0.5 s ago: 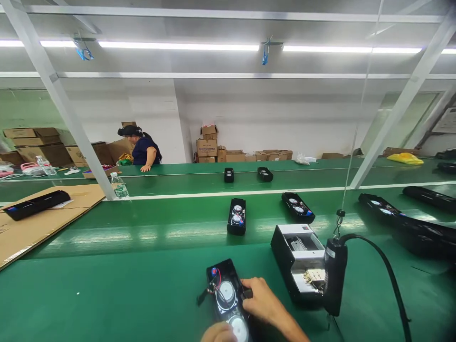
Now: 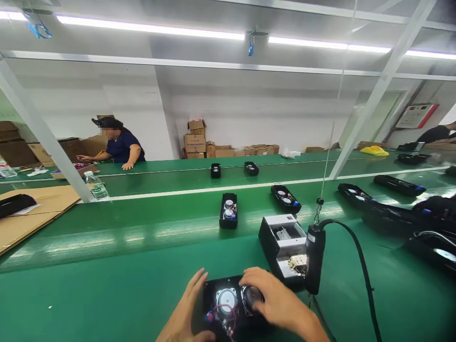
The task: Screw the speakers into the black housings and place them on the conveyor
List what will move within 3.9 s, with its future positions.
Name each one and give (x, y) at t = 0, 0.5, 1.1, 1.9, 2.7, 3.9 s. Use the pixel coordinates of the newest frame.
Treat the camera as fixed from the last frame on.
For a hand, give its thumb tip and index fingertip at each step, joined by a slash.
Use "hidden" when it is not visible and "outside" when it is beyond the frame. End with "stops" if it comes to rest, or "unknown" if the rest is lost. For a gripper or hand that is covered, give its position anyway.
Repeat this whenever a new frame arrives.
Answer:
black speaker housing: (235, 304) (241, 303) (239, 300) (232, 290) (231, 292) (228, 288)
right hand: (259, 302)/(238, 286) (234, 302)/(233, 298) (247, 323)/(240, 330) (241, 317)/(232, 306) (236, 308)/(232, 298) (229, 311)/(231, 298)

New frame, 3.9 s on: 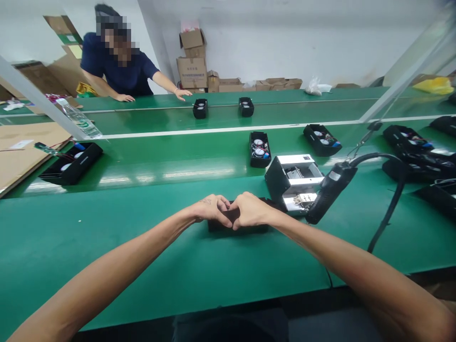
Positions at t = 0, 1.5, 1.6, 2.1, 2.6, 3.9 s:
black electric screwdriver: (330, 192) (330, 192) (334, 186) (349, 202) (350, 189) (283, 220)
black speaker housing: (239, 216) (248, 224) (246, 226) (244, 231) (242, 224) (240, 224)
left hand: (232, 228)/(222, 219) (229, 243)/(229, 237) (228, 245)/(230, 243) (224, 241)/(227, 244) (230, 239)/(230, 239) (227, 236)/(234, 230)
right hand: (233, 230)/(235, 222) (268, 214)/(264, 206) (305, 204)/(311, 192) (325, 197)/(336, 194) (311, 188)/(321, 178) (254, 218)/(262, 204)

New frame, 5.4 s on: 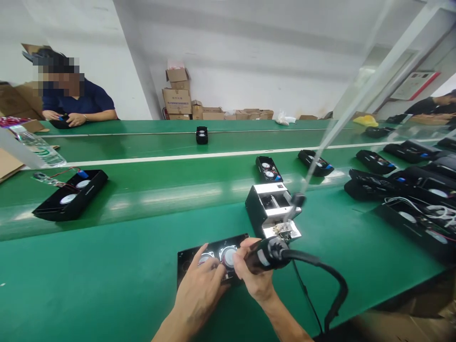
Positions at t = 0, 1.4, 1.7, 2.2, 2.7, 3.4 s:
black electric screwdriver: (264, 256) (333, 216) (329, 248) (296, 249) (275, 267) (349, 256)
left hand: (225, 276)/(225, 275) (220, 250)/(229, 254) (211, 259)/(215, 263) (211, 259)/(216, 264) (210, 259)/(215, 265) (249, 229)/(249, 231)
right hand: (240, 253)/(246, 245) (299, 214)/(306, 212) (292, 240)/(298, 225) (261, 248)/(267, 236) (237, 265)/(246, 256) (311, 246)/(317, 238)

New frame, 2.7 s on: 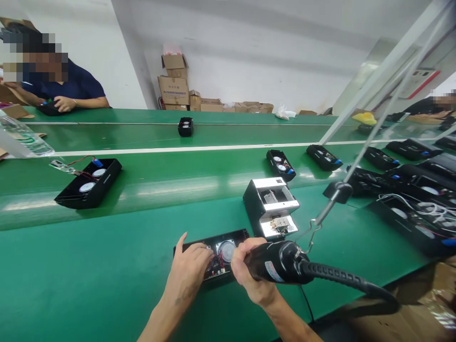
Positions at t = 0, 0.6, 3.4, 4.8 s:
black electric screwdriver: (272, 262) (354, 253) (304, 228) (304, 228)
black speaker housing: (215, 258) (238, 166) stops
black speaker housing: (90, 182) (90, 182) (196, 256) (212, 262)
left hand: (206, 254)/(212, 259) (247, 224)/(246, 226) (176, 266)/(170, 245) (194, 270)/(202, 261)
right hand: (234, 260)/(243, 251) (308, 241)/(313, 233) (224, 240)/(211, 239) (223, 262)/(211, 266)

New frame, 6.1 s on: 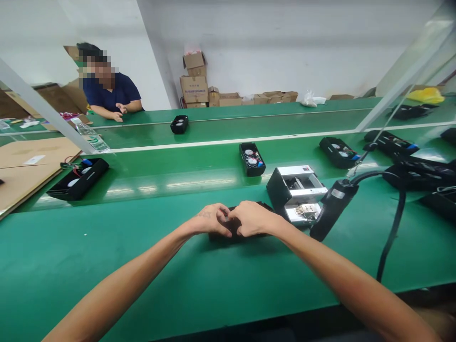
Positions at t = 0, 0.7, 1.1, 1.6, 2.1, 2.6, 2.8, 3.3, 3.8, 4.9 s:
black electric screwdriver: (333, 209) (333, 209) (333, 209) (333, 209) (347, 210) (352, 197) (350, 218) (271, 222) (252, 226) (290, 227)
black speaker housing: (240, 223) (240, 224) (239, 223) (244, 235) (241, 238) (245, 235) (248, 234) (242, 236) (241, 234) (245, 236)
left hand: (230, 239)/(226, 224) (229, 236)/(226, 223) (230, 237)/(225, 224) (227, 254)/(228, 250) (222, 249)/(225, 252) (231, 249)/(231, 251) (234, 251)/(234, 251) (238, 250)/(243, 248) (238, 248)/(245, 234) (235, 257)/(238, 250)
right hand: (241, 233)/(232, 228) (233, 241)/(230, 226) (232, 238)/(234, 229) (285, 222)/(288, 211) (326, 207)/(338, 205) (318, 199)/(327, 192) (300, 224)/(303, 207) (238, 230)/(244, 220) (228, 234)/(234, 230) (258, 229)/(263, 220)

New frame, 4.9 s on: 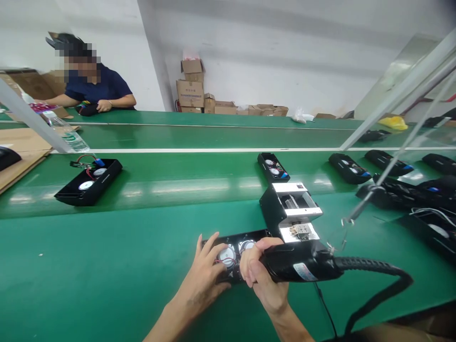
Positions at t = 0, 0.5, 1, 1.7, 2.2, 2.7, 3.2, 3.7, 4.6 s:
black electric screwdriver: (294, 263) (286, 260) (355, 269) (310, 263) (358, 260) (336, 246) (325, 227) stops
black speaker housing: (237, 256) (238, 256) (240, 257) (239, 257) (241, 248) (241, 245) (240, 254) stops
left hand: (225, 281)/(229, 273) (224, 279)/(233, 275) (226, 279)/(228, 277) (224, 280)/(227, 278) (226, 273)/(223, 267) (226, 270)/(222, 262) (226, 275)/(230, 270) (221, 278)/(228, 263) (227, 264)/(232, 258)
right hand: (256, 259)/(261, 249) (251, 260)/(256, 249) (305, 258)/(310, 245) (266, 263)/(270, 252) (312, 247)/(319, 236) (312, 237)/(333, 229) (235, 277)/(235, 278) (238, 265)/(231, 277) (238, 261)/(230, 263)

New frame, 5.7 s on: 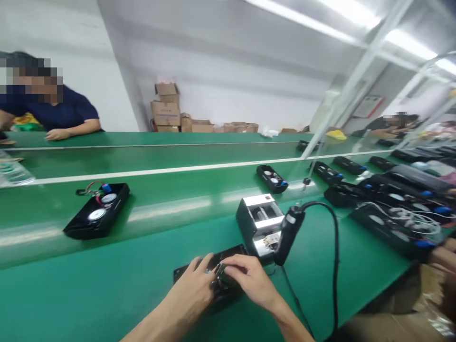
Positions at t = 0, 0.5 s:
left hand: (211, 298)/(209, 296) (213, 292)/(213, 287)

